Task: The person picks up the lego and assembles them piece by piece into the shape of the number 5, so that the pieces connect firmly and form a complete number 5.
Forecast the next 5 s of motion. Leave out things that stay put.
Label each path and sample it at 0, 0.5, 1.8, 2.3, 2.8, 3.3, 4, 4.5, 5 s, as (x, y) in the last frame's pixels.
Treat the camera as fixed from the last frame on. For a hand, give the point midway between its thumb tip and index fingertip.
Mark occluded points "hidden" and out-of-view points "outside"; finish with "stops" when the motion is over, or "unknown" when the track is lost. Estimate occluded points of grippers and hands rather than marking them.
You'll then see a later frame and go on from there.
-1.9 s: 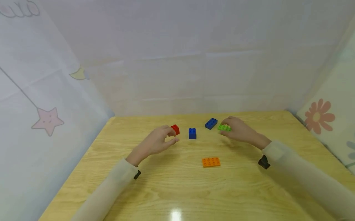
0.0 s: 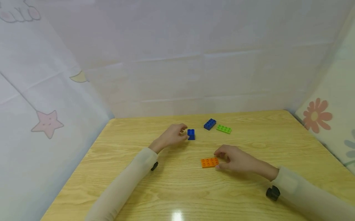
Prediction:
blue square lego brick: (191, 134) (191, 135) (193, 139) (196, 141) (201, 146) (207, 151) (212, 153) stops
left hand: (184, 132) (186, 134) (188, 138) (190, 141) (196, 146) (202, 150) (207, 154) (206, 156) (206, 157)

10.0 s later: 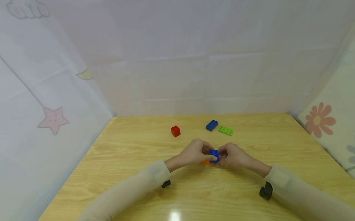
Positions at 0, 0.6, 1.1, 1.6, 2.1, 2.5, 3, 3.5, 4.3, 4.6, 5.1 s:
left hand: (211, 155) (210, 156) (210, 156) (210, 156) (210, 156) (211, 156) (207, 156) (199, 160) stops
right hand: (210, 163) (211, 163) (211, 163) (211, 163) (212, 163) (213, 163) (213, 163) (213, 163) (215, 152) (215, 139) (214, 128)

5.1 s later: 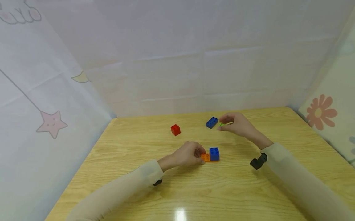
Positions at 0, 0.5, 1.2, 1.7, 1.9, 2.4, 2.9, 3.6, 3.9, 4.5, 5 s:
blue long lego brick: (212, 122) (212, 122) (211, 122) (211, 122) (211, 122) (209, 121) (211, 122) (212, 121) (213, 118) (214, 120) (213, 131)
right hand: (213, 125) (211, 120) (208, 120) (208, 120) (207, 121) (208, 121) (209, 121) (211, 121) (212, 118) (213, 120) (213, 130)

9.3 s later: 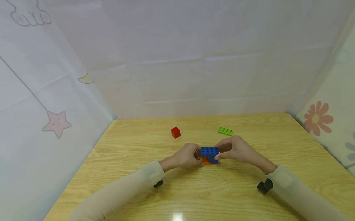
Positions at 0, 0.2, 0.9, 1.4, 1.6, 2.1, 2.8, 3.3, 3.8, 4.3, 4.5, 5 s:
left hand: (198, 163) (198, 163) (198, 163) (198, 163) (198, 163) (199, 162) (198, 163) (198, 163) (199, 162) (196, 154) (194, 148) (184, 133)

